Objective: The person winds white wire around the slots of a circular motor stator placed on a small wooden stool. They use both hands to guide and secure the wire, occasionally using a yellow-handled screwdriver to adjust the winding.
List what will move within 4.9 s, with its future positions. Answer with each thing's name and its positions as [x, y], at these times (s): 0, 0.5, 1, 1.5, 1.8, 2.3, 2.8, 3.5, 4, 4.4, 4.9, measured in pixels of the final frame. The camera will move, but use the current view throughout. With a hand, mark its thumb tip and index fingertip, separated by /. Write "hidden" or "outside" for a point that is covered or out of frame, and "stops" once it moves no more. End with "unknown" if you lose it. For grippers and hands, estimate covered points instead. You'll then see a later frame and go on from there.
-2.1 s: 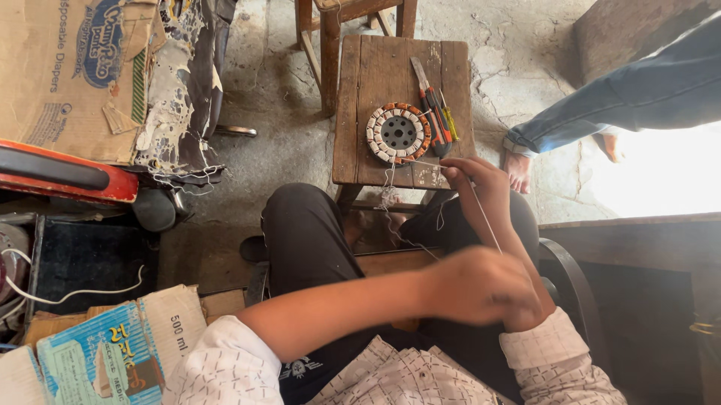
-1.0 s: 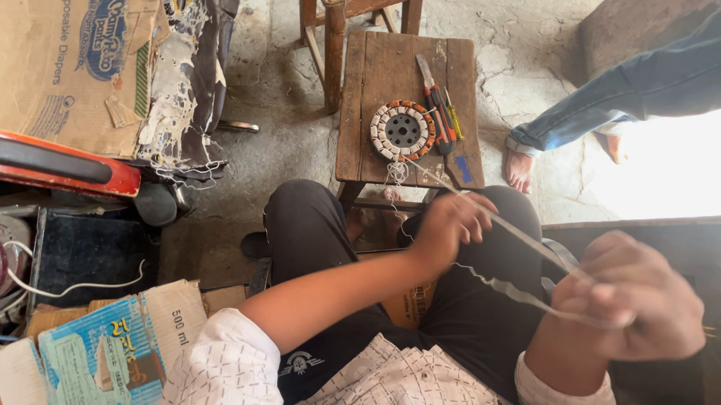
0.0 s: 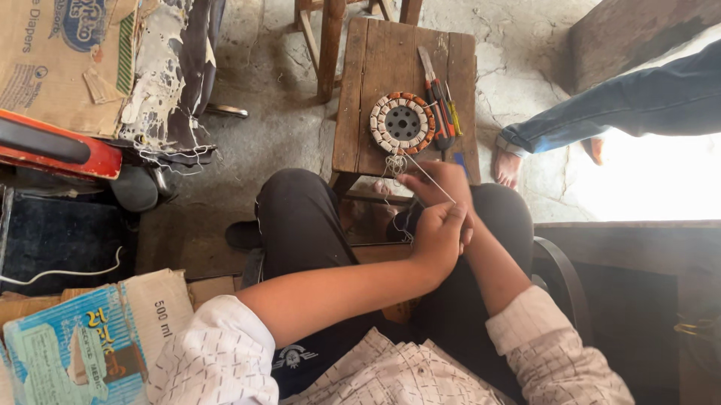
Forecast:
long thin white wire: [434, 183] [425, 193] [449, 208] [440, 226] [473, 234] [463, 225] [473, 282] [452, 274] [457, 275] [450, 266] [444, 262]
left hand: [461, 203]/[469, 230] [467, 210]/[481, 225] [504, 272]/[496, 293] outside/[492, 403] [496, 304]/[496, 306] [421, 167]/[445, 171] [384, 116]/[385, 124] [393, 159]/[388, 162] [387, 160]/[385, 162] [388, 157]/[382, 155] [391, 138]/[384, 137]
right hand: [405, 181]/[415, 175] [429, 244]/[415, 243] [451, 200]/[432, 182] [421, 178]/[421, 188] [533, 205]/[530, 221] outside/[633, 372] [606, 168]/[629, 168] [410, 163]/[418, 163] [564, 154]/[573, 149] [428, 157]/[427, 145] [399, 155]/[402, 153]

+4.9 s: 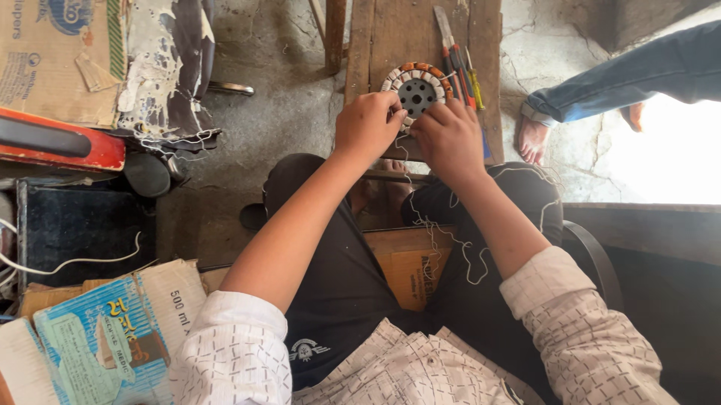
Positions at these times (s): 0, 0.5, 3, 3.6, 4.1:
long thin white wire: [462, 245] [460, 243] hidden [426, 154] [407, 148]
left hand: [405, 113]/[397, 113] [404, 127]/[412, 127] [412, 127]/[411, 121] [407, 141]/[410, 126] [410, 127]/[402, 123]
right hand: [414, 132]/[417, 129] [438, 110]/[440, 106] unknown

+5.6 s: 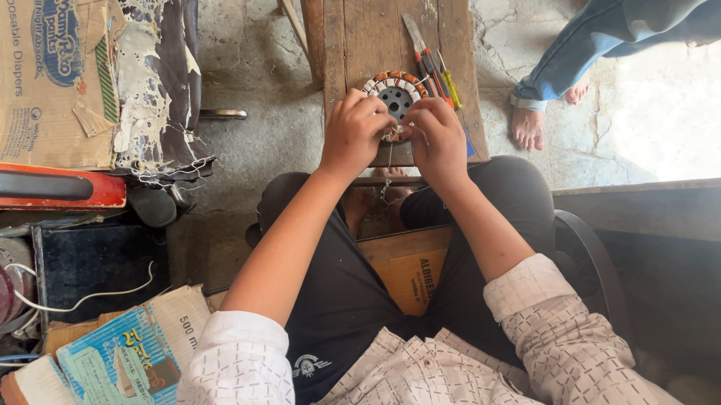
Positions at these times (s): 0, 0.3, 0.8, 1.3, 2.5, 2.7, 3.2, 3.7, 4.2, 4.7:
long thin white wire: [392, 146] [398, 144] [424, 133] [427, 135] [429, 137] [411, 122] [392, 119] [406, 133] [387, 140] [397, 148]
left hand: [387, 128]/[393, 126] [417, 128]/[419, 128] [417, 139]/[416, 133] [429, 123]/[430, 111] [399, 135]/[418, 123] [404, 123]/[414, 118] [390, 119]/[390, 76] [416, 114]/[411, 85] [383, 99]/[383, 90] [378, 91]/[382, 93]
right hand: [408, 129]/[407, 119] [407, 139]/[408, 126] [433, 123]/[427, 114] [409, 134]/[407, 129] [427, 127]/[420, 125] [427, 124]/[425, 102] [420, 125]/[415, 121] [407, 134]/[411, 120] [397, 141]/[402, 120] [405, 194]/[410, 199]

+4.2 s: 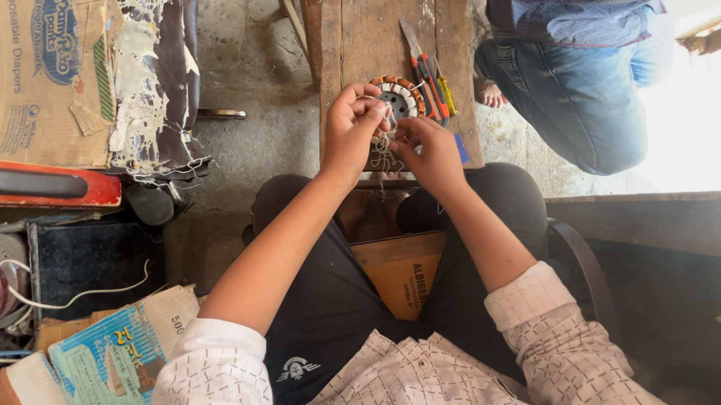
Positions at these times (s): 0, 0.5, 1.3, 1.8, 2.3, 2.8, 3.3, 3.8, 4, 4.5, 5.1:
long thin white wire: [383, 144] [392, 153] [362, 229] [386, 188] [369, 218] [371, 218] [375, 219] [395, 202] [392, 202] [385, 173] [419, 181]
left hand: [380, 103]/[379, 95] [374, 96]/[378, 98] [432, 143]/[422, 155] [456, 262]/[441, 264] [386, 155]/[369, 154] [386, 158]/[367, 154] [390, 148]/[383, 151] [395, 156]/[411, 144] [404, 139]/[408, 143] [437, 184]/[452, 188] [443, 175]/[443, 190]
right hand: [393, 145]/[398, 124] [399, 199]/[403, 204] [420, 156]/[418, 166] [422, 149]/[412, 144] [411, 131]/[409, 130] [403, 130]/[395, 131] [409, 123]/[401, 126] [465, 236]/[459, 241] [435, 219]/[437, 219] [486, 129]/[466, 150] [466, 213]/[448, 215]

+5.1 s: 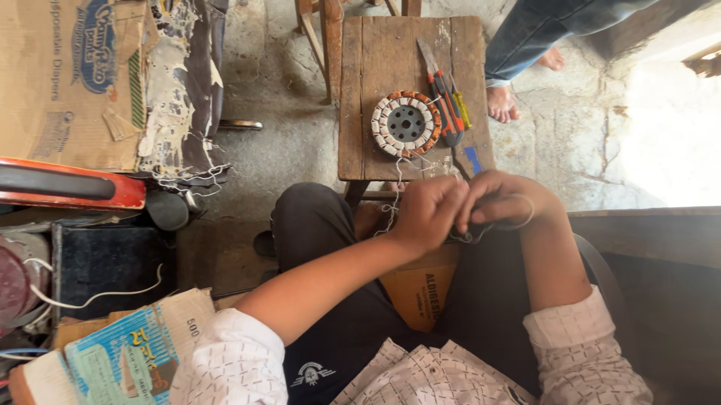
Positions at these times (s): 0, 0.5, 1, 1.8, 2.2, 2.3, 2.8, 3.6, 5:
long thin white wire: [434, 191] [429, 198] [402, 216] [398, 220] [387, 217] [386, 217] [385, 218] [386, 213] [387, 229]
left hand: [458, 185]/[457, 201] [456, 256]/[450, 249] [389, 163]/[372, 160] [389, 162]/[386, 163] [396, 153]/[393, 148] [400, 153]/[399, 148] [402, 152]/[401, 150] [413, 163]/[397, 160] [406, 154]/[407, 165]
right hand: [480, 224]/[462, 225] [443, 206]/[433, 206] [438, 203]/[429, 180] [421, 233]/[429, 219] [409, 172]/[412, 166] [408, 173]/[412, 166] [404, 173]/[410, 167] [407, 166]/[414, 161] [409, 150]/[408, 162]

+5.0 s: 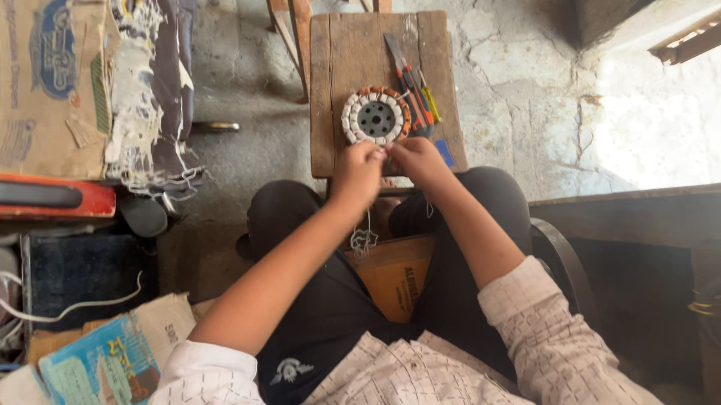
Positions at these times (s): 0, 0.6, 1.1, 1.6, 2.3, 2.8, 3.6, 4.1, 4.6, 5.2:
long thin white wire: [366, 225] [385, 171] [397, 168] [387, 188] [402, 177] [397, 181] [401, 185] [393, 155] [378, 164] [393, 162]
left hand: [381, 150]/[383, 161] [386, 171]/[392, 185] [419, 205]/[413, 204] [381, 170]/[396, 188] [429, 220]/[422, 224] [411, 195]/[416, 209] [443, 246]/[437, 243] [377, 171]/[376, 157] [377, 167]/[369, 166] [315, 169]/[308, 167]
right hand: [385, 146]/[385, 158] [417, 168]/[422, 183] [402, 178]/[396, 181] [409, 233]/[402, 241] [422, 145]/[441, 142] [433, 174]/[434, 189] [416, 158]/[415, 149] [407, 143]/[410, 141] [394, 144]/[391, 148] [463, 119]/[466, 130]

